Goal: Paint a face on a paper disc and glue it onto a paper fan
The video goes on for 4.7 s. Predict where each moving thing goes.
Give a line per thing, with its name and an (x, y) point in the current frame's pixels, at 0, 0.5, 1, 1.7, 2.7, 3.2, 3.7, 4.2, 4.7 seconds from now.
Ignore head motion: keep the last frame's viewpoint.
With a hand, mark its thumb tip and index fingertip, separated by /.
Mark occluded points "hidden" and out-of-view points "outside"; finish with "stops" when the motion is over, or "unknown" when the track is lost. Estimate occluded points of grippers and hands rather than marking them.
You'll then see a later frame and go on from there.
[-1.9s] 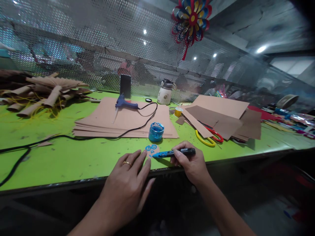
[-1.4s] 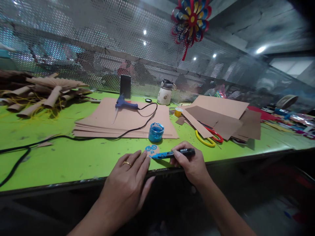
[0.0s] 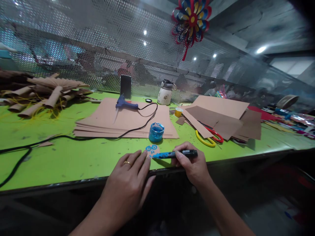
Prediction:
black marker with blue-painted tip: (175, 155) (174, 157) (175, 155) (186, 134) (162, 123) (167, 122) (185, 118) (176, 153) (175, 153)
right hand: (175, 152)/(175, 154) (174, 156)/(174, 157) (175, 154)/(175, 156) (191, 133)/(188, 130) (157, 119)/(160, 124) (161, 121)/(163, 124) (189, 110)/(186, 117) (175, 150)/(175, 152) (173, 149)/(175, 153)

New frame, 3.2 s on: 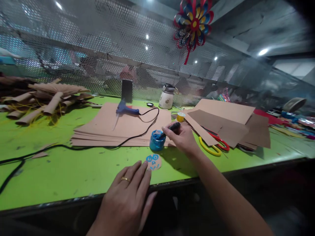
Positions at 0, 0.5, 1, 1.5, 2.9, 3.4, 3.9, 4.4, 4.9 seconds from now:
black marker with blue-painted tip: (169, 131) (188, 128) (179, 166) (178, 167) (176, 167) (176, 167) (179, 168) stops
right hand: (162, 129)/(165, 133) (193, 119)/(190, 126) (178, 163)/(179, 165) (177, 161)/(178, 165) (174, 165)/(174, 166) (175, 164)/(175, 166) (177, 163)/(178, 167) (176, 166)/(176, 167) (177, 163)/(178, 166)

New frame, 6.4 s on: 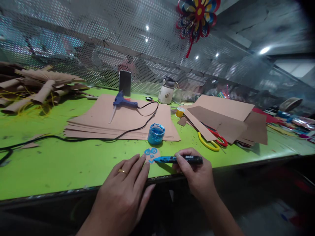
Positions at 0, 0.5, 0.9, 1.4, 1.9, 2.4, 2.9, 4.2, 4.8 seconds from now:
right hand: (177, 155)/(177, 159) (180, 154)/(179, 158) (177, 156)/(177, 160) (177, 156)/(177, 159) (178, 155)/(178, 158) (180, 154)/(180, 159) (180, 154)/(180, 159) (184, 153)/(184, 158) (180, 154)/(180, 158)

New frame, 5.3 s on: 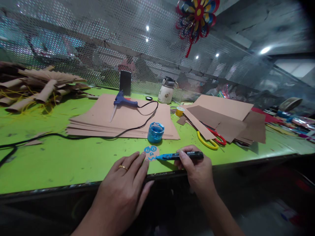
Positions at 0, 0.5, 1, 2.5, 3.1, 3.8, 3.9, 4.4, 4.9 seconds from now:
black marker with blue-painted tip: (179, 156) (180, 156) (179, 155) (198, 149) (195, 151) (189, 141) (190, 142) (187, 145) (188, 145)
left hand: (149, 178)/(152, 160) (148, 178)/(151, 160) (148, 178)/(151, 161) (147, 179)/(151, 161) (147, 179)/(147, 167) (148, 177)/(150, 163) stops
right hand: (179, 151)/(179, 156) (180, 149)/(180, 155) (179, 149)/(180, 154) (191, 146)/(190, 139) (186, 153)/(182, 140) (193, 128)/(186, 136) (193, 129)/(187, 137) (189, 132)/(187, 141) (189, 133)/(186, 141)

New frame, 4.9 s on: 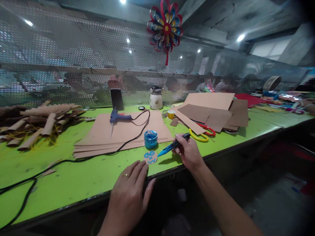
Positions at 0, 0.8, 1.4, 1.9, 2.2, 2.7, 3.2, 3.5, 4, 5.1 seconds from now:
black marker with blue-painted tip: (174, 145) (175, 130) (159, 131) stops
small brown paper disc with blue face: (151, 157) (151, 157) (151, 157) (151, 157) (150, 157) (150, 155) (143, 154) (139, 155) (148, 147) (148, 148)
left hand: (151, 179)/(150, 165) (152, 180)/(151, 167) (151, 180)/(151, 167) (151, 180)/(150, 166) (152, 180)/(150, 166) (141, 157)/(140, 156) (137, 155)/(138, 158) (135, 156)/(136, 157) (133, 157)/(133, 158) unknown
right hand: (176, 135)/(176, 141) (175, 120)/(176, 127) (152, 128)/(158, 129) (156, 150)/(161, 157) (157, 154)/(158, 157) (157, 152)/(161, 157) (148, 153)/(150, 157) (144, 153)/(148, 157) (153, 147)/(155, 152) (154, 147)/(156, 152)

